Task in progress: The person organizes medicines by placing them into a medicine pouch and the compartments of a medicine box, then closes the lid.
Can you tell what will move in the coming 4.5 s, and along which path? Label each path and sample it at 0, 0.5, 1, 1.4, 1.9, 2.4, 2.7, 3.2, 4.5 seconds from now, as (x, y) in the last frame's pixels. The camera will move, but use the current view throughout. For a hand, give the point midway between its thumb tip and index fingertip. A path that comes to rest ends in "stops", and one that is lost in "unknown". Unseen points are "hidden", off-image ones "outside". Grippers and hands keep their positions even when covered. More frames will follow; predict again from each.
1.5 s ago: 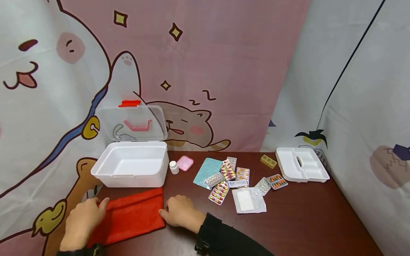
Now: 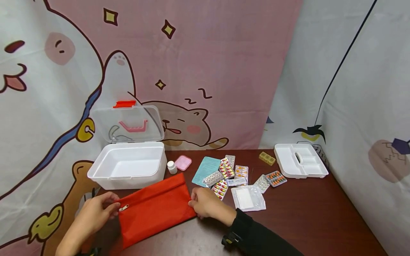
red zippered pouch: (156, 209) (168, 187) (174, 186) (180, 187) (181, 177) (178, 182) (177, 184) stops
left hand: (120, 206) (130, 193) (154, 183) (170, 183) (175, 174) (178, 175) (178, 176) (174, 175) (169, 177)
right hand: (193, 205) (202, 185) (207, 180) (210, 177) (205, 166) (183, 183) (185, 184) (186, 188) (193, 190)

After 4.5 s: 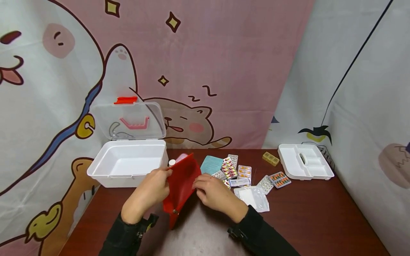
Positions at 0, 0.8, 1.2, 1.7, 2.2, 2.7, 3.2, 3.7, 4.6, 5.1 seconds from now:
red and yellow capsule blister pack: (229, 168) (229, 168) (229, 168) (229, 168) (229, 168) (229, 168) (229, 168) (228, 168) (236, 165) (230, 156)
right hand: (195, 191) (197, 192) (199, 192) (205, 180) (239, 155) (246, 157) (246, 166) (236, 170) (243, 166) (238, 156)

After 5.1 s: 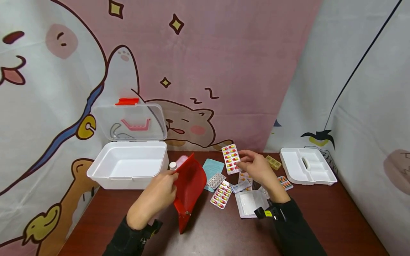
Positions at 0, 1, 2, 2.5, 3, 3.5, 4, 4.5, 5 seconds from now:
red and yellow capsule blister pack: (231, 159) (195, 181) (187, 206) (190, 200) stops
orange capsule blister pack: (285, 183) (285, 183) (285, 183) (285, 183) (285, 183) (285, 183) (273, 183) (272, 183) (262, 178)
right hand: (240, 159) (200, 181) (189, 200) (199, 184) (231, 175) (266, 174) (277, 184) (275, 186) (264, 180)

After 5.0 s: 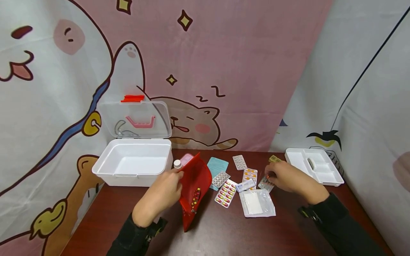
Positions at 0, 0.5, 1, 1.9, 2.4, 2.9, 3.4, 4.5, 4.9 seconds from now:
orange capsule blister pack: (271, 178) (233, 169) (200, 180) (197, 190) (196, 188) stops
right hand: (270, 180) (235, 166) (201, 173) (199, 178) (200, 175) (216, 165) (244, 162) (239, 162) (241, 157)

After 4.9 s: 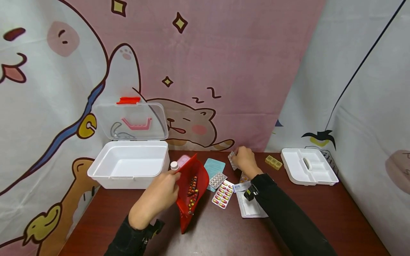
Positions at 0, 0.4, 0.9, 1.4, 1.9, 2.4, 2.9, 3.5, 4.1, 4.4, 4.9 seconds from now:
small white tablet blister pack: (233, 159) (223, 160) (204, 168) (195, 179) (192, 183) (192, 184) (191, 180) stops
right hand: (237, 158) (226, 155) (207, 162) (195, 175) (194, 178) (195, 175) (206, 168) (261, 171) (269, 186) (269, 183) (271, 175)

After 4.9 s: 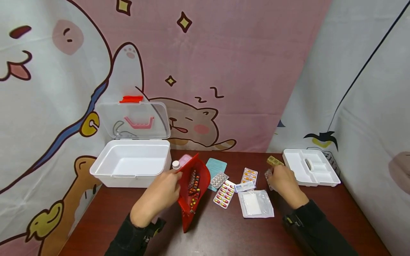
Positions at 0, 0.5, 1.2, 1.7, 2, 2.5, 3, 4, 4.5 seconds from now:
silver round tablet blister pack: (269, 178) (248, 170) (200, 180) (192, 189) (190, 194) stops
right hand: (273, 175) (251, 166) (201, 174) (193, 185) (193, 189) (191, 187) (197, 176) (226, 172) (224, 177)

